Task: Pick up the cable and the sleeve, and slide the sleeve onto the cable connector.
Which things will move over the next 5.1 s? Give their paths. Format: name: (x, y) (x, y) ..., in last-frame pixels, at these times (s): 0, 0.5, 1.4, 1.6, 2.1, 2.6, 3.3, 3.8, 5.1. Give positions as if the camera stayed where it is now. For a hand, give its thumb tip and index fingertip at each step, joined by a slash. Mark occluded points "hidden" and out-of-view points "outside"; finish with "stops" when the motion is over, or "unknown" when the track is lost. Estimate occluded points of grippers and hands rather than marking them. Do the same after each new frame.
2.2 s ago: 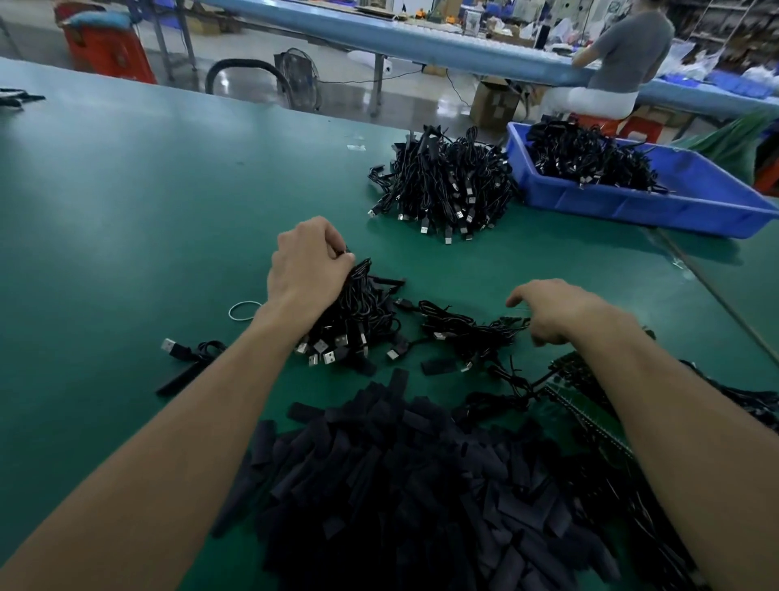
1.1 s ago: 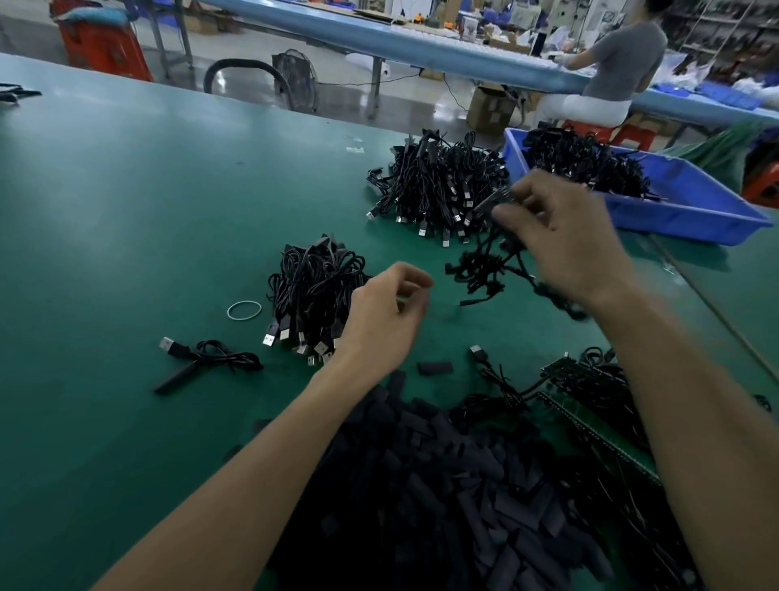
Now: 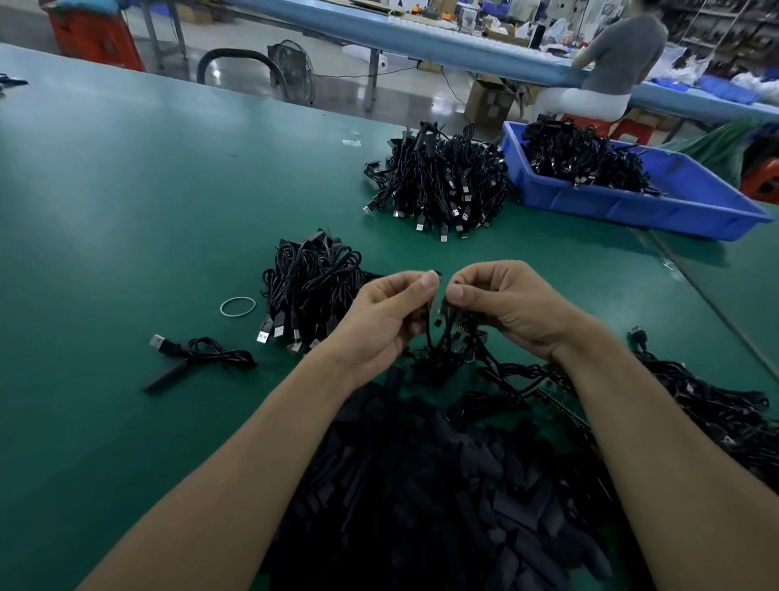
bunch of black USB cables joined at circuit boards: (460, 341) (490, 320) (442, 363) stops
black coiled USB cable: (427, 344) (371, 307) (357, 322) (359, 322) (358, 346) (355, 351) (352, 363) (352, 361) (359, 362)
black sleeve: hidden hidden (379, 388) (384, 360) (428, 330) (458, 310) (455, 308) (449, 318) (452, 316)
left hand: (436, 279)/(442, 290) (364, 204)/(384, 222) (379, 269)/(377, 255) (381, 269)/(380, 265) (390, 299)/(393, 289) (400, 302)/(401, 298) (412, 305)/(410, 307) (409, 318)/(412, 316) (422, 322)/(409, 331)
right hand: (446, 294)/(447, 296) (462, 258)/(475, 259) (370, 394)/(382, 391) (392, 361)/(405, 359) (440, 330)/(423, 317) (449, 314)/(455, 301) (453, 308)/(455, 301) (442, 323)/(443, 303) (445, 323)/(444, 297)

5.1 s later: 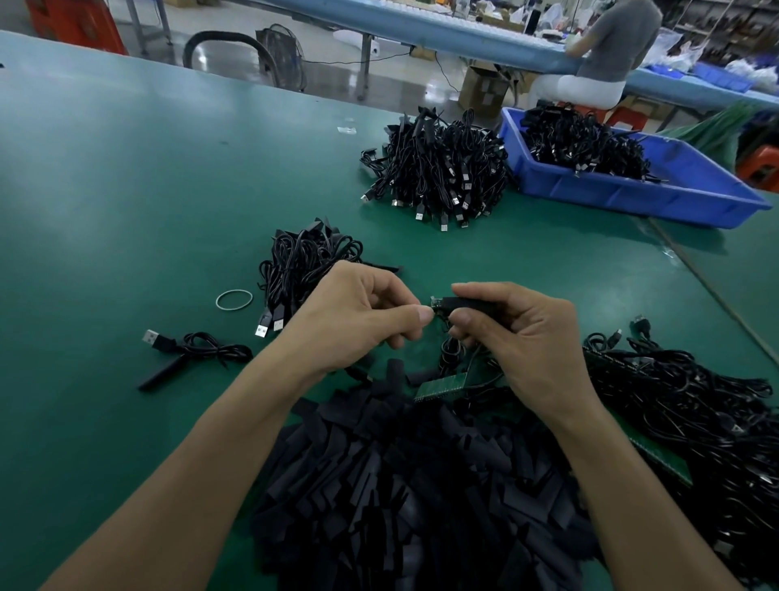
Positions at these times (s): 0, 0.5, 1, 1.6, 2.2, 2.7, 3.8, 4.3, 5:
bunch of black USB cables joined at circuit boards: (454, 356) (454, 356) (454, 356) (454, 356) (454, 356) (484, 330) (485, 331) (536, 288) (453, 361)
black coiled USB cable: (365, 356) (368, 362) (393, 355) (417, 339) (435, 327) (361, 249) (345, 266) hidden hidden
black sleeve: (465, 307) (463, 316) (468, 313) (461, 279) (511, 242) (341, 182) (330, 209) stops
black coiled USB cable: hidden hidden hidden hidden hidden hidden (459, 329) (465, 252) (369, 290)
left hand: (429, 314)/(416, 323) (433, 319)/(419, 330) (430, 320)/(429, 330) (439, 307)/(442, 316) (452, 351)/(436, 313) (361, 237)/(356, 243) (475, 293)/(456, 303) (388, 180)/(401, 194) (371, 240)/(390, 205)
right hand: (454, 314)/(453, 288) (451, 321)/(448, 299) (449, 313)/(448, 297) (454, 286)/(483, 248) (500, 243)/(528, 223) (440, 419)/(422, 379) (476, 288)/(452, 293) (587, 205)/(595, 207) (392, 378)/(431, 376)

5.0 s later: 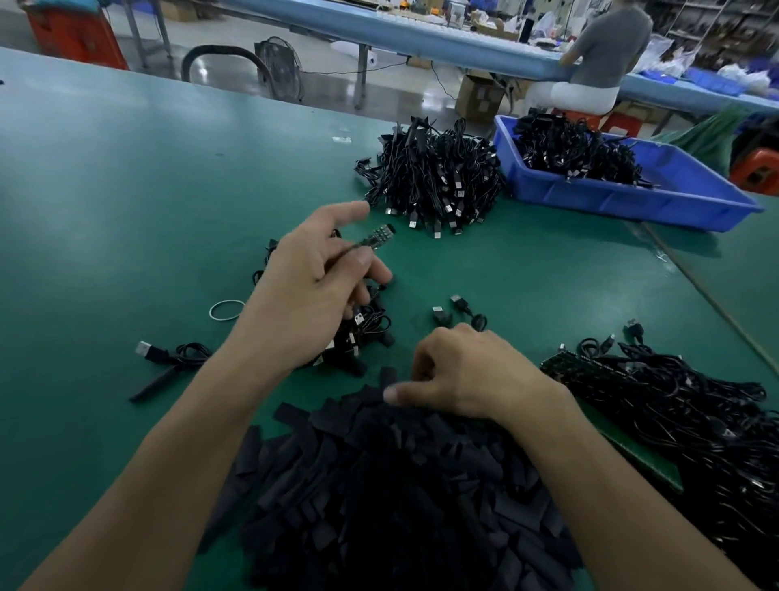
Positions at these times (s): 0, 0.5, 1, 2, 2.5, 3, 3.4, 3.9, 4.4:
black coiled USB cable: (355, 299) (363, 320) (364, 337) (370, 348) (367, 349) (369, 354) (374, 360) (374, 363) (388, 358)
black sleeve: hidden (362, 387) (420, 340) (462, 313) (458, 314) (454, 319) (453, 327) (453, 329) (444, 298)
left hand: (357, 250)/(374, 215) (387, 283)/(399, 266) (391, 292)/(405, 286) (409, 308)/(412, 312) (407, 315)/(417, 315) (417, 318)/(408, 303) (416, 325)/(405, 336) (418, 324)/(408, 342) (415, 317)/(416, 331)
right hand: (382, 385)/(422, 383) (365, 387)/(372, 382) (429, 338)/(400, 316) (442, 312)/(442, 296) (436, 321)/(437, 296) (434, 327)/(428, 308) (431, 339)/(424, 312) (431, 337)/(424, 314) (449, 299)/(467, 270)

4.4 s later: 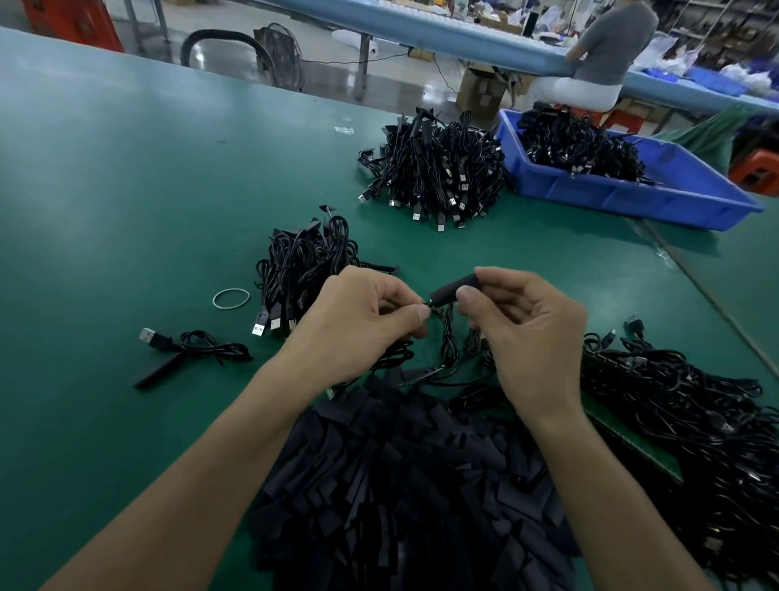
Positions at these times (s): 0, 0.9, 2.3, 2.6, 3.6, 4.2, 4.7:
bunch of black USB cables joined at circuit boards: (450, 350) (450, 350) (463, 327) (474, 334) (452, 361) stops
black coiled USB cable: (397, 349) (429, 309) (328, 268) (328, 268) hidden hidden hidden
black sleeve: (454, 290) (475, 251) hidden hidden hidden hidden hidden
black coiled USB cable: hidden hidden (441, 336) (444, 344) (368, 286) (370, 331) (349, 349)
black sleeve: hidden hidden hidden hidden hidden (388, 382) (403, 327)
left hand: (424, 308)/(424, 323) (457, 308)/(449, 294) (467, 292)/(446, 292) (469, 294)/(461, 303) (369, 231)/(391, 194) (424, 274)/(444, 263) (396, 273)/(404, 274)
right hand: (459, 291)/(478, 262) (455, 260)/(484, 228) (465, 295)/(473, 291) (469, 299)/(452, 299) (398, 384)/(405, 353) (374, 387)/(374, 373) (417, 325)/(416, 324)

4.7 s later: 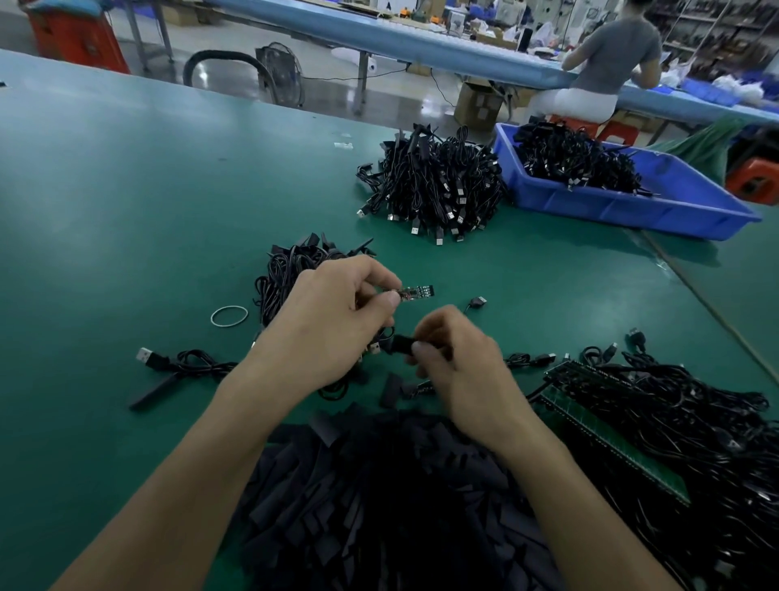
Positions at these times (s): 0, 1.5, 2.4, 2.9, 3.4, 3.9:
black coiled USB cable: (347, 368) (344, 378) (347, 379) (355, 376) (361, 377) (365, 379)
black sleeve: (402, 345) (467, 326) (462, 332) (465, 333) (467, 334) (461, 339)
left hand: (394, 291)/(402, 292) (409, 321)/(409, 318) (421, 324)/(403, 331) (419, 328)/(413, 331) (421, 329)/(416, 330) (421, 338)/(417, 335)
right hand: (416, 342)/(414, 341) (444, 326)/(448, 305) (438, 333)/(436, 313) (444, 339)/(440, 311) (449, 332)/(445, 315) (441, 336)/(439, 320)

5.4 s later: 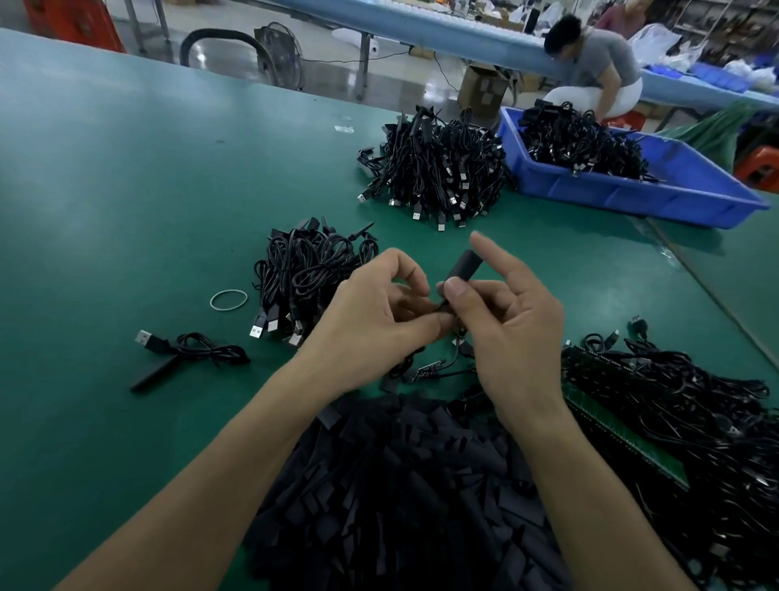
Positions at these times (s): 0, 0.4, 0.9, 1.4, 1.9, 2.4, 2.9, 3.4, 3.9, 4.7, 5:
bunch of black USB cables joined at circuit boards: (455, 356) (455, 356) (461, 321) (473, 328) (470, 327) (490, 311) (480, 302) (518, 337) (518, 337) hidden hidden
black coiled USB cable: (404, 356) (409, 329) (335, 268) (318, 269) (318, 269) (318, 269) hidden hidden hidden hidden hidden
black sleeve: (461, 271) (474, 254) (363, 228) (366, 230) stops
black coiled USB cable: hidden hidden hidden hidden (457, 323) (449, 333) (389, 300) (387, 308) (387, 319) (393, 330) (395, 331)
black sleeve: (392, 374) (392, 374) (392, 374) (392, 374) (392, 374) (392, 374) (392, 374) (392, 374) (422, 343) (466, 304) (474, 300)
left hand: (450, 323)/(419, 296) (438, 301)/(435, 304) (336, 224)/(317, 222) (433, 268)/(420, 263) (460, 291)/(449, 300) (414, 252)/(423, 263) (374, 179)/(415, 173) (385, 245)/(396, 244) (394, 274)/(396, 278) (401, 286)/(412, 287) (407, 288)/(419, 293)
right hand: (449, 280)/(476, 226) (489, 264)/(522, 219) (428, 360)/(423, 361) (460, 291)/(461, 288) (463, 285)/(448, 288) (523, 250)/(523, 251) (464, 292)/(463, 294) (374, 369)/(402, 346) (401, 341)/(428, 342) (450, 305)/(455, 286) (459, 297)/(460, 288)

